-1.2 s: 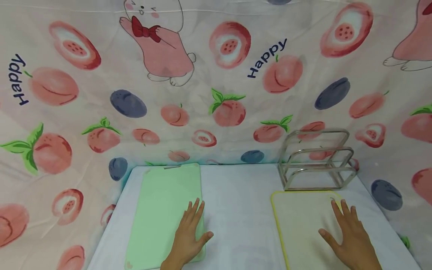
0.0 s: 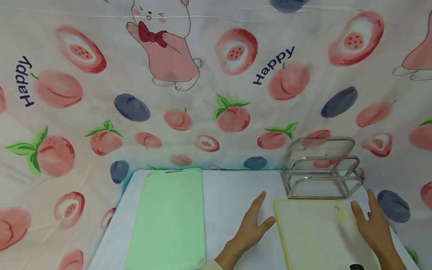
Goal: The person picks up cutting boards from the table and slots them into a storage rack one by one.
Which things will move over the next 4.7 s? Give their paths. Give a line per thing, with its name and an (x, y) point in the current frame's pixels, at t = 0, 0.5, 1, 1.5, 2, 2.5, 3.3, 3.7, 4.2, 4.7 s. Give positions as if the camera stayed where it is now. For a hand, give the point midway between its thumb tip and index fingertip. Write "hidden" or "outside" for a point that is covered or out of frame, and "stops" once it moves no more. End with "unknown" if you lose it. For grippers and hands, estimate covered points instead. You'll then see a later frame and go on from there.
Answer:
metal wire storage rack: (322, 169) (322, 169) (322, 169) (322, 169) (320, 169) (309, 167) (297, 166) (293, 167) (285, 167) (280, 167)
left hand: (271, 203) (283, 194) (289, 190) (297, 185) (302, 184) (297, 187) (282, 186) (276, 185) (267, 186) (262, 186)
right hand: (364, 195) (369, 186) (366, 182) (361, 178) (358, 181) (347, 180) (333, 179) (328, 180) (318, 181) (310, 183)

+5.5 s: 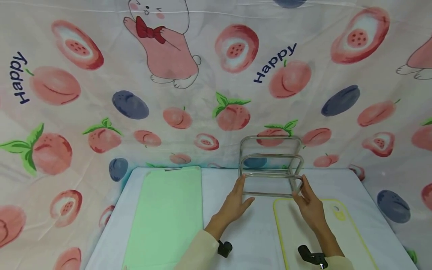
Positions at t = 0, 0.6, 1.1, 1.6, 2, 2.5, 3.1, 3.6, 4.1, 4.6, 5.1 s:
metal wire storage rack: (271, 167) (266, 167) (257, 167) (250, 167) (246, 168) (245, 168) (245, 172) (245, 173) (245, 176) (243, 181) (242, 184)
left hand: (249, 185) (244, 185) (235, 185) (228, 185) (225, 186) (223, 187) (223, 189) (222, 191) (221, 195) (221, 204) (221, 209)
right hand: (299, 183) (294, 184) (284, 184) (278, 185) (274, 186) (272, 187) (272, 191) (272, 193) (273, 197) (275, 201) (275, 203)

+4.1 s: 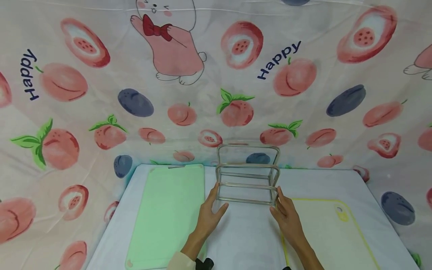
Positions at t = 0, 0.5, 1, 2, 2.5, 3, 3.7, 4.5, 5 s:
metal wire storage rack: (248, 175) (246, 180) (245, 183) stops
left hand: (224, 193) (224, 202) (223, 207) (222, 207) (223, 209) (221, 210) (211, 211) (162, 214) (142, 216)
right hand: (276, 197) (277, 201) (278, 203) (276, 207) (276, 207) (275, 208) (275, 214) (223, 231) (210, 226)

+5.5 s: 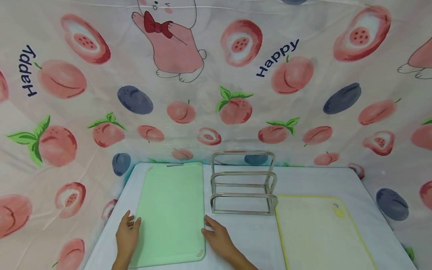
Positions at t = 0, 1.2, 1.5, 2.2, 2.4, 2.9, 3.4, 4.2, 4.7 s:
light green cutting board: (169, 211) (171, 211) (171, 211) (170, 209) (168, 209) (164, 205) (160, 200) (156, 194) (153, 191)
left hand: (135, 213) (141, 215) (141, 216) (138, 213) (137, 212) (131, 211) (127, 203) (122, 199) (120, 198)
right hand: (205, 221) (198, 217) (200, 217) (203, 215) (202, 213) (199, 207) (198, 202) (196, 198) (196, 198)

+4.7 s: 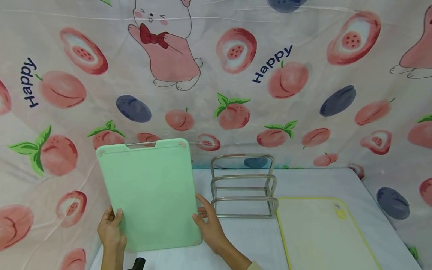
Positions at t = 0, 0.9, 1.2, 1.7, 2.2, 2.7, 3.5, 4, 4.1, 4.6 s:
light green cutting board: (153, 197) (148, 195) (146, 196) (144, 196) (140, 196) (142, 192) (138, 196) (139, 193) (139, 192) (139, 189)
left hand: (121, 205) (114, 205) (111, 208) (109, 208) (109, 208) (111, 206) (110, 208) (112, 206) (113, 205) (114, 202)
right hand: (196, 203) (192, 205) (191, 207) (189, 208) (189, 206) (192, 201) (186, 192) (186, 189) (186, 188) (187, 186)

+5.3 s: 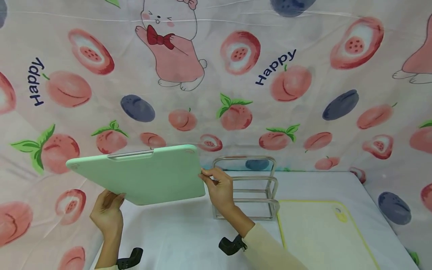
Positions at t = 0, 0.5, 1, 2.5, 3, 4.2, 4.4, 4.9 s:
light green cutting board: (150, 177) (163, 169) (171, 165) (191, 164) (197, 163) (217, 162) (220, 161) (229, 160)
left hand: (121, 189) (135, 181) (141, 177) (159, 174) (165, 175) (182, 172) (186, 172) (193, 171)
right hand: (201, 175) (212, 167) (217, 165) (235, 162) (242, 161) (261, 162) (265, 161) (273, 161)

